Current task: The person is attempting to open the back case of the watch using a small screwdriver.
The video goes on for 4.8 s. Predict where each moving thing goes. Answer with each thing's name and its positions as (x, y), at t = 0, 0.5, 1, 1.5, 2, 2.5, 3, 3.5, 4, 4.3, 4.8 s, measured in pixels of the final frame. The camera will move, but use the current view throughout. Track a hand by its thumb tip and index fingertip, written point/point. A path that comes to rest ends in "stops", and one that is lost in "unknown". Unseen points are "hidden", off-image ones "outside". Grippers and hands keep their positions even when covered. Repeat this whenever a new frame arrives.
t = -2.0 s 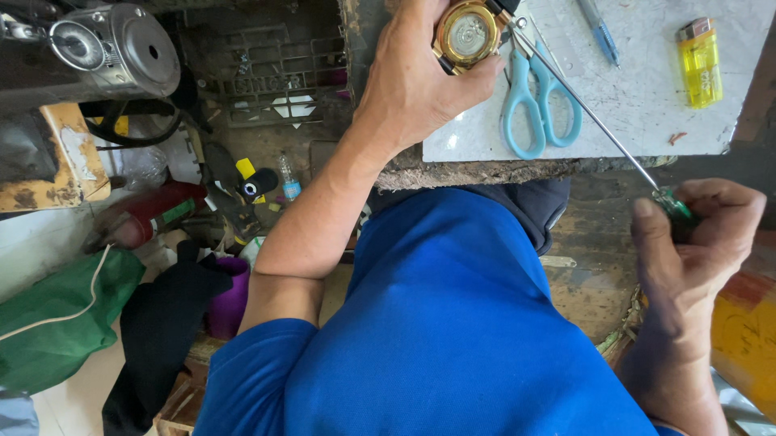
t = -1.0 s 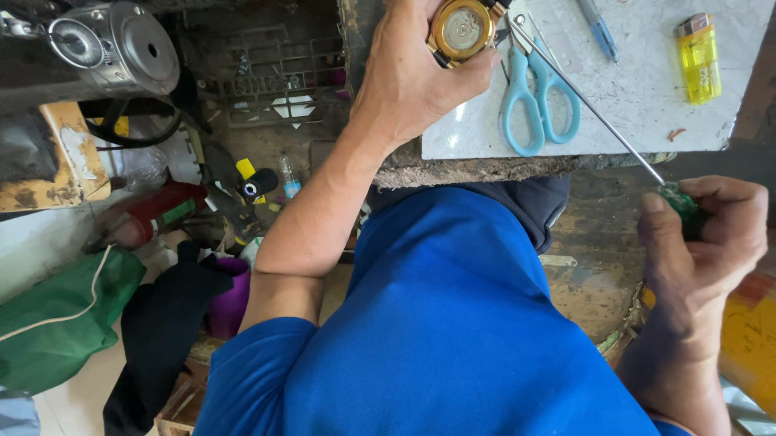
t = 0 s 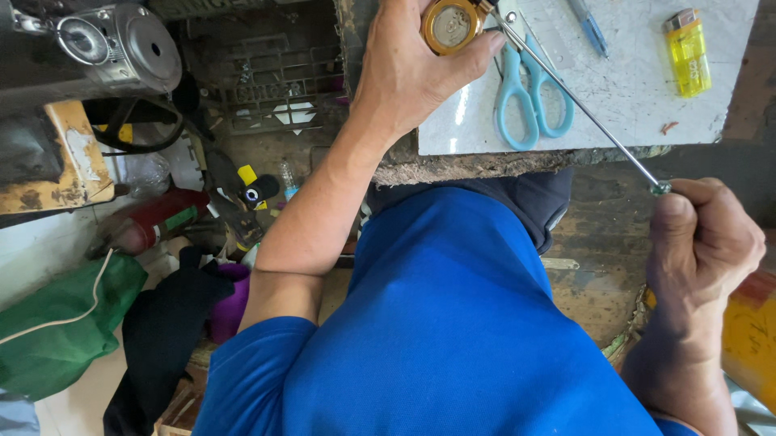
long screwdriver with green handle: (616, 143) (616, 141) (618, 138) (618, 141) (600, 151) (602, 150) (603, 151) (611, 150) (615, 146) (621, 146) (624, 147)
right hand: (673, 202)/(666, 204) (673, 191)/(661, 177) (645, 196)/(679, 188) (655, 197)/(671, 198) (635, 214)/(653, 212) (643, 215)/(660, 207) (640, 217)/(662, 209) (674, 209)/(659, 210) (628, 215)/(692, 192) (672, 206)/(666, 195) (651, 205)/(698, 206)

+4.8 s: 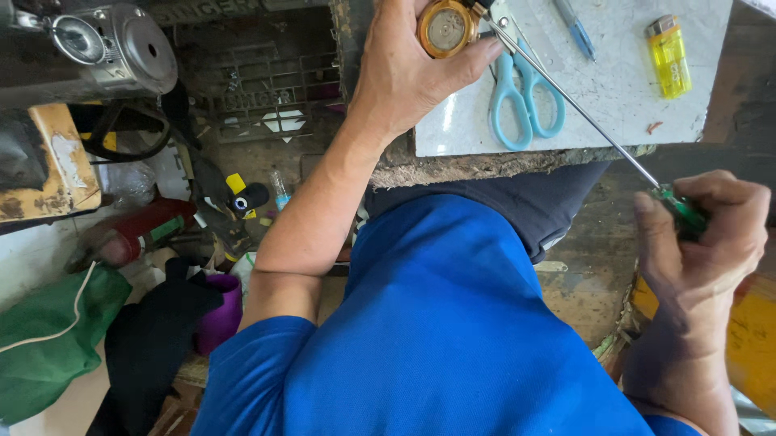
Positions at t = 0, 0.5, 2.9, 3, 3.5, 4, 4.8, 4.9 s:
gold wristwatch with black strap: (445, 29) (406, 11) (602, 232) (606, 224) (604, 201) (618, 201) (589, 159) (594, 160)
long screwdriver with green handle: (616, 145) (710, 78) hidden hidden hidden hidden hidden hidden
yellow lighter: (668, 57) (668, 57) (696, 205) (706, 238) (634, 224) (622, 212) (602, 191) (599, 187)
left hand: (496, 55)/outside (448, 26)/outside (621, 275)/(639, 203) (625, 265)/(635, 205) (604, 228)/(626, 190) (618, 223)/(623, 205) (598, 174)/(575, 179) (603, 174)/(571, 180)
right hand: (644, 201)/(689, 201) (762, 138)/(733, 148) (718, 213)/(734, 222) (734, 230)/(739, 237) (654, 218)/(654, 224) (611, 198)/(628, 216) (610, 184)/(604, 189) (605, 180)/(601, 185)

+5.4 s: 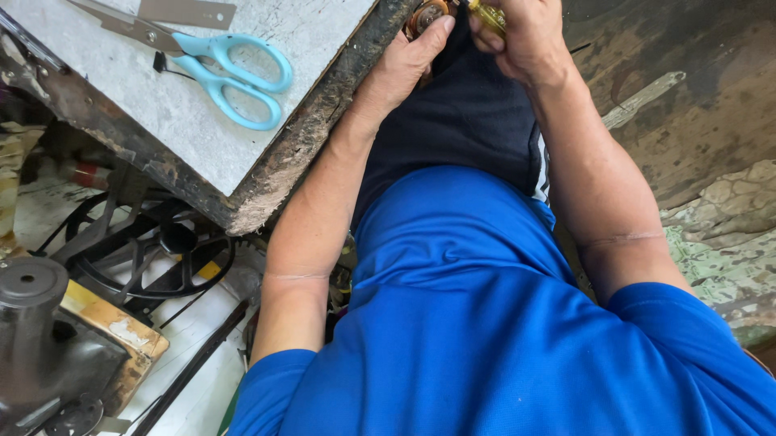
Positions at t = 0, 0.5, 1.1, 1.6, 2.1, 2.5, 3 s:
yellow lighter: (487, 16) (491, 16) (504, 19) (489, 16) (474, 13) (478, 13) (482, 14)
left hand: (451, 21)/(458, 19) (452, 22)/(438, 45) (458, 29)/(463, 24) (458, 31)/(460, 27) (446, 22)/outside (448, 22)/outside (453, 20)/(464, 11)
right hand: outside/(486, 13) (481, 5)/(492, 19) (488, 2)/(505, 21) outside/(508, 17) outside/(491, 23) (479, 3)/(495, 22) (480, 3)/(498, 20)

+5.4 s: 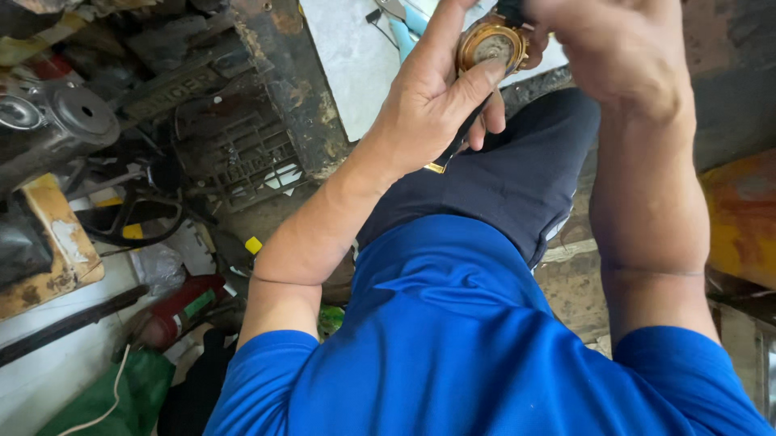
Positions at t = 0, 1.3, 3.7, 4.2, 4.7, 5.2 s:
gold wristwatch with black strap: (491, 50) (467, 40) (462, 80) (458, 101) (487, 23) outside
left hand: (499, 70)/outside outside unknown
right hand: outside/(546, 7) (486, 96)/(487, 98) (483, 70)/(451, 61) (489, 64)/(439, 67) (552, 11)/outside outside

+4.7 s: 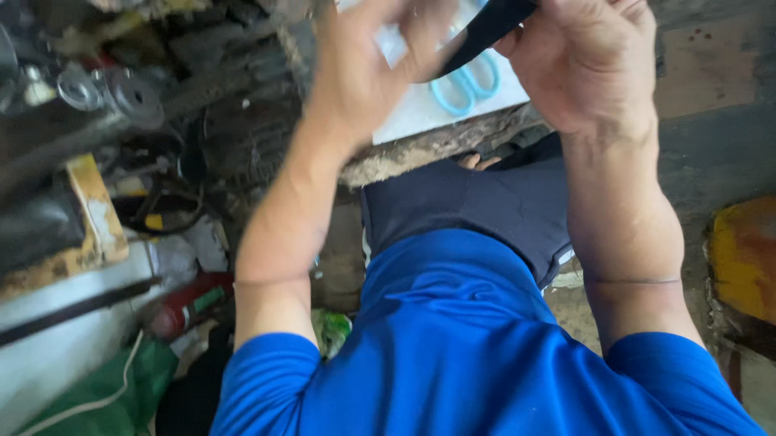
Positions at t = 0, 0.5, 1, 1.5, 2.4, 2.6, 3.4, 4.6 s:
gold wristwatch with black strap: (497, 22) outside outside (520, 61) (500, 70) (494, 77) (484, 90) (489, 85)
right hand: (557, 11)/outside outside (603, 14)/outside (581, 9)/(531, 36) (516, 61)/(499, 27) (498, 76)/(495, 42) (466, 82)/(474, 49) (498, 26)/(492, 62)

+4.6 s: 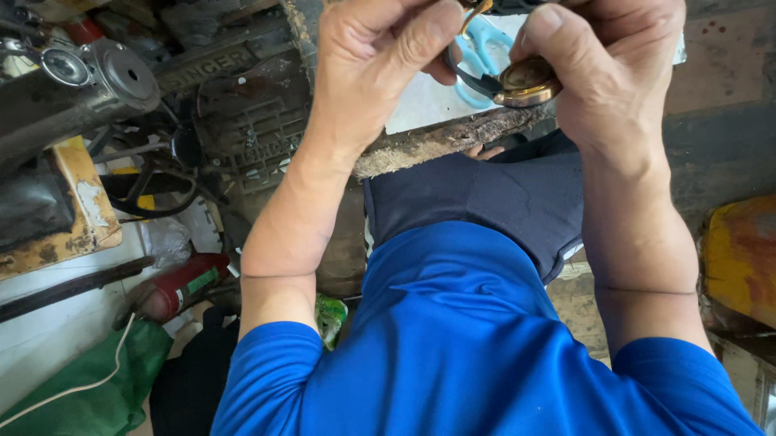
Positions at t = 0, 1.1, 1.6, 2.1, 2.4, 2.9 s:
gold wristwatch with black strap: (524, 80) (460, 88) (451, 82) (479, 63) (487, 67) outside
left hand: (452, 29)/(467, 32) (438, 71)/(439, 13) unknown
right hand: (537, 13)/(525, 53) (468, 67)/(487, 43) (496, 65)/(487, 23) (522, 32)/(498, 15) (523, 49)/(500, 31) (543, 17)/outside

